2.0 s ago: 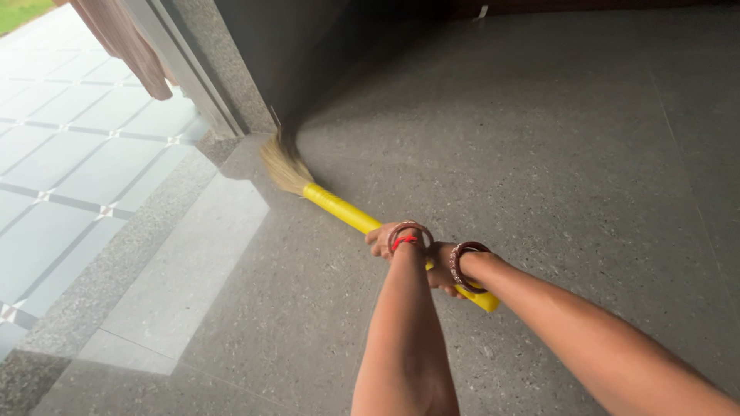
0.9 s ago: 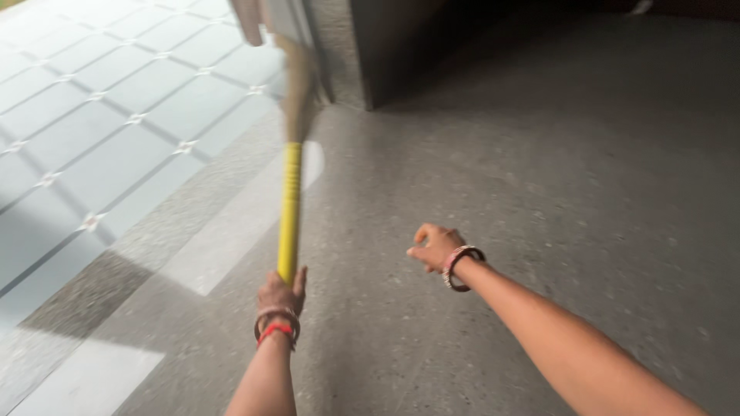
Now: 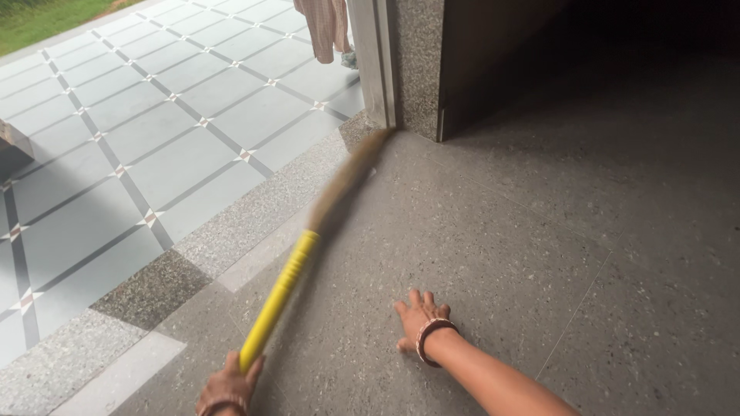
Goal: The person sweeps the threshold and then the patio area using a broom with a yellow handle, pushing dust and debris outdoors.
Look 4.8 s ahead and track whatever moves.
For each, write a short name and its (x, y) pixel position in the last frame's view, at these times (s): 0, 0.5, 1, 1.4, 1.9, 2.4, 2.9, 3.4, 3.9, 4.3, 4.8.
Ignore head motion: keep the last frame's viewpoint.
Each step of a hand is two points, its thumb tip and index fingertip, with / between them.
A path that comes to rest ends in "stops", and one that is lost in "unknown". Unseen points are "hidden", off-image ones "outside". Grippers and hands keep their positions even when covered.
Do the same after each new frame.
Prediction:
grass broom with yellow handle: (284, 287) (286, 271) (285, 298) (213, 275) (302, 326) (217, 279) (287, 333) (254, 283) (264, 293) (235, 266) (193, 271)
left hand: (263, 360)/(246, 365) (265, 347)/(240, 358) (255, 373)/(233, 389) (223, 338)/(205, 372) (256, 390)/(234, 407) (220, 338)/(206, 376) (245, 393)/(222, 404) (255, 340)/(239, 367) (244, 341)/(221, 360) (228, 323)/(206, 356) (192, 308)/(164, 350)
right hand: (402, 347)/(401, 308) (402, 348)/(391, 306) (412, 351)/(402, 316) (413, 339)/(402, 313) (404, 321)/(401, 310) (406, 329)/(401, 316) (406, 345)/(404, 335) (315, 359)/(316, 351) (294, 338)/(301, 334) (305, 338)/(306, 334) (233, 323)/(224, 314)

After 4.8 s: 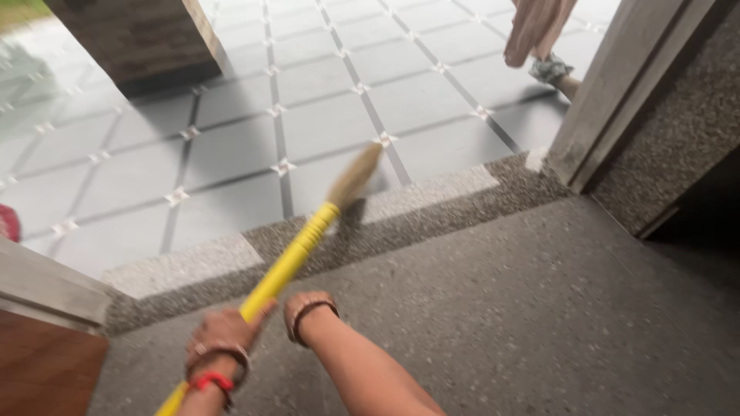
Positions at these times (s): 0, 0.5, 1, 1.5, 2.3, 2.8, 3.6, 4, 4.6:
grass broom with yellow handle: (289, 261) (299, 279) (298, 209) (295, 244) (183, 187) (210, 215) (288, 200) (336, 147) (386, 127)
left hand: (272, 305)/(236, 331) (249, 329)/(225, 339) (259, 262)/(245, 283) (267, 268)/(245, 278) (203, 205)/(242, 217) (215, 237)/(227, 245) (236, 230)/(244, 240) (249, 231)/(256, 242) (255, 239)/(262, 249)
right hand: (304, 332)/(301, 314) (322, 322)/(317, 306) (325, 293)/(327, 287) (312, 260)/(318, 262) (234, 206)/(247, 234) (249, 211)/(275, 205) (331, 186)/(358, 177) (394, 140)/(423, 129) (446, 125)/(474, 107)

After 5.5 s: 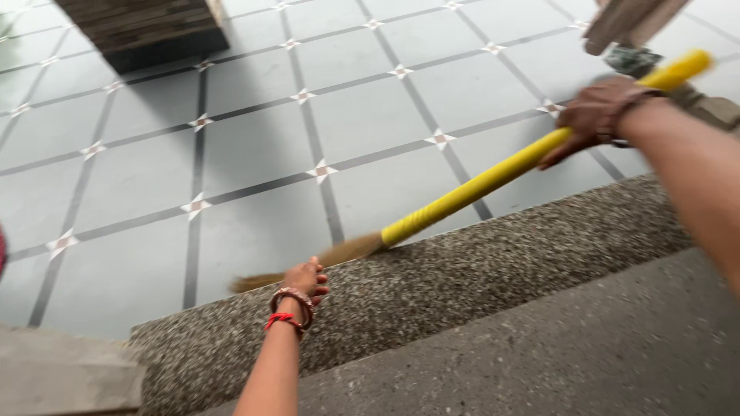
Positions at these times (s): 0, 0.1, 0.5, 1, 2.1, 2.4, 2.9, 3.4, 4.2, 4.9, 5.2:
grass broom with yellow handle: (468, 193) (463, 184) (424, 184) (356, 174) (277, 231) (252, 258) (224, 214) (245, 247) (290, 213) (311, 205) (366, 232)
left hand: (313, 257)/(322, 268) (316, 255)/(325, 266) (320, 244)/(329, 259) (365, 207)/(360, 221) (219, 234)/(234, 231) (209, 259)/(213, 262) (179, 227)/(181, 234) (212, 257)/(213, 261) (253, 232)/(256, 237) (282, 235)/(278, 233) (332, 239)/(332, 234)
right hand: (549, 171)/(591, 141) (534, 173)/(576, 143) (507, 163)/(545, 131) (419, 212)/(447, 199) (418, 178)/(423, 187) (417, 182)/(422, 190) (422, 168)/(426, 177) (456, 161)/(460, 170) (484, 162)/(487, 171) (509, 174)/(512, 184) (491, 175)/(494, 183)

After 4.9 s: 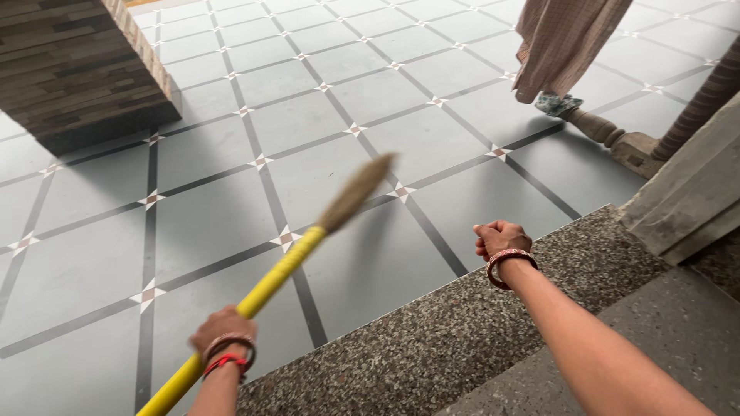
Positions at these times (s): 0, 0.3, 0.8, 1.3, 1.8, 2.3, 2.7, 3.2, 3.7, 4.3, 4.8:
grass broom with yellow handle: (272, 281) (337, 303) (284, 274) (378, 296) (339, 262) (395, 286) (346, 261) (367, 267) (409, 241) (372, 275) (361, 275)
left hand: (241, 322)/(237, 320) (299, 317)/(299, 310) (277, 311)/(264, 311) (368, 317)/(356, 302) (336, 295)/(320, 294) (389, 302)/(377, 287) (350, 272)/(351, 289) (353, 267)/(368, 285) (335, 281)/(346, 301) (331, 288)/(338, 310) (325, 297)/(334, 319)
right hand: (475, 227)/(479, 236) (457, 229)/(461, 237) (473, 233)/(478, 241) (456, 239)/(460, 249) (467, 242)/(471, 250) (463, 250)/(468, 258) (432, 285)/(432, 301) (364, 303)/(369, 316) (427, 300)/(436, 282) (384, 306)/(394, 311) (368, 326)/(378, 319)

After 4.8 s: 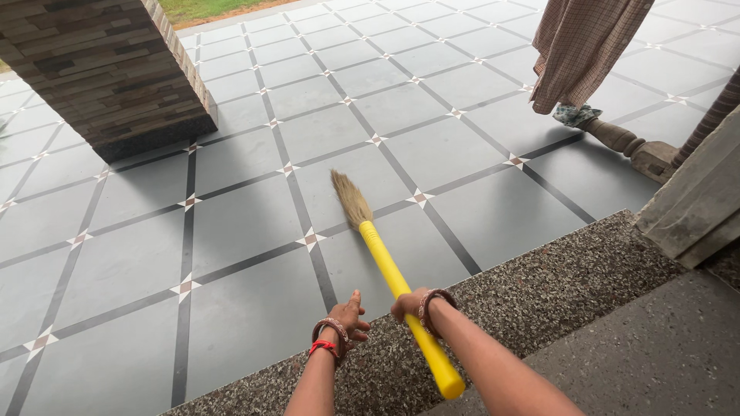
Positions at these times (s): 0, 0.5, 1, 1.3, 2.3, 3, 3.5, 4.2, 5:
grass broom with yellow handle: (390, 270) (408, 254) (432, 275) (439, 293) (457, 241) (454, 250) (495, 200) (528, 196) (418, 234)
left hand: (355, 291)/(362, 313) (347, 294)/(353, 317) (346, 331)/(332, 341) (354, 334)/(343, 334) (353, 338)/(343, 335) (345, 348)/(338, 344) (338, 357)/(330, 353) (355, 343)/(348, 339) (346, 344)/(338, 339)
right hand: (396, 318)/(406, 313) (434, 290)/(450, 284) (487, 309)/(504, 297) (504, 300)/(512, 279) (504, 226)/(510, 203) (499, 227)/(498, 205) (569, 190)/(569, 167) (582, 212)/(604, 208) (433, 279)/(444, 282)

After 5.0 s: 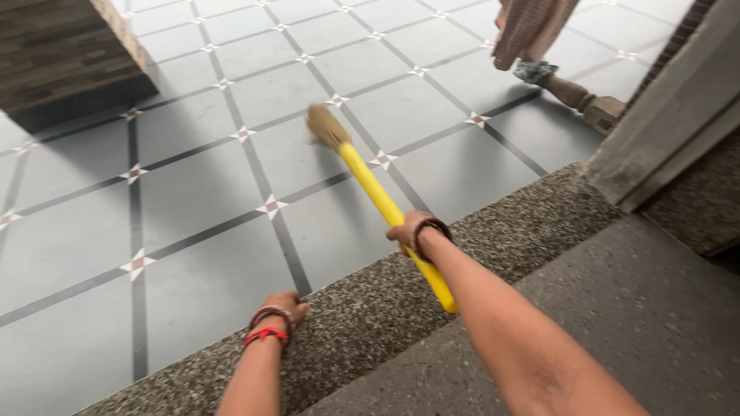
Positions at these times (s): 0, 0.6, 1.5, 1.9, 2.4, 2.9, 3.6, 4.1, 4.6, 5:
grass broom with yellow handle: (375, 192) (399, 228) (329, 239) (319, 267) (331, 225) (331, 236) (450, 218) (406, 202) (307, 224) (318, 239)
left hand: (308, 305)/(299, 302) (351, 232)/(348, 239) (295, 292)/(273, 284) (263, 298)/(258, 280) (301, 277)/(285, 268) (321, 261)/(308, 271) (429, 240)/(427, 228) (399, 227)/(391, 221) (305, 253)/(295, 265) (309, 299)/(298, 315)
right hand: (390, 235)/(402, 238) (378, 256)/(384, 263) (383, 200)/(385, 204) (412, 204)/(411, 207) (414, 203)/(413, 206) (416, 211)/(416, 212) (452, 208)/(455, 209) (457, 212)/(457, 214) (392, 223)/(389, 225) (303, 260)/(325, 272)

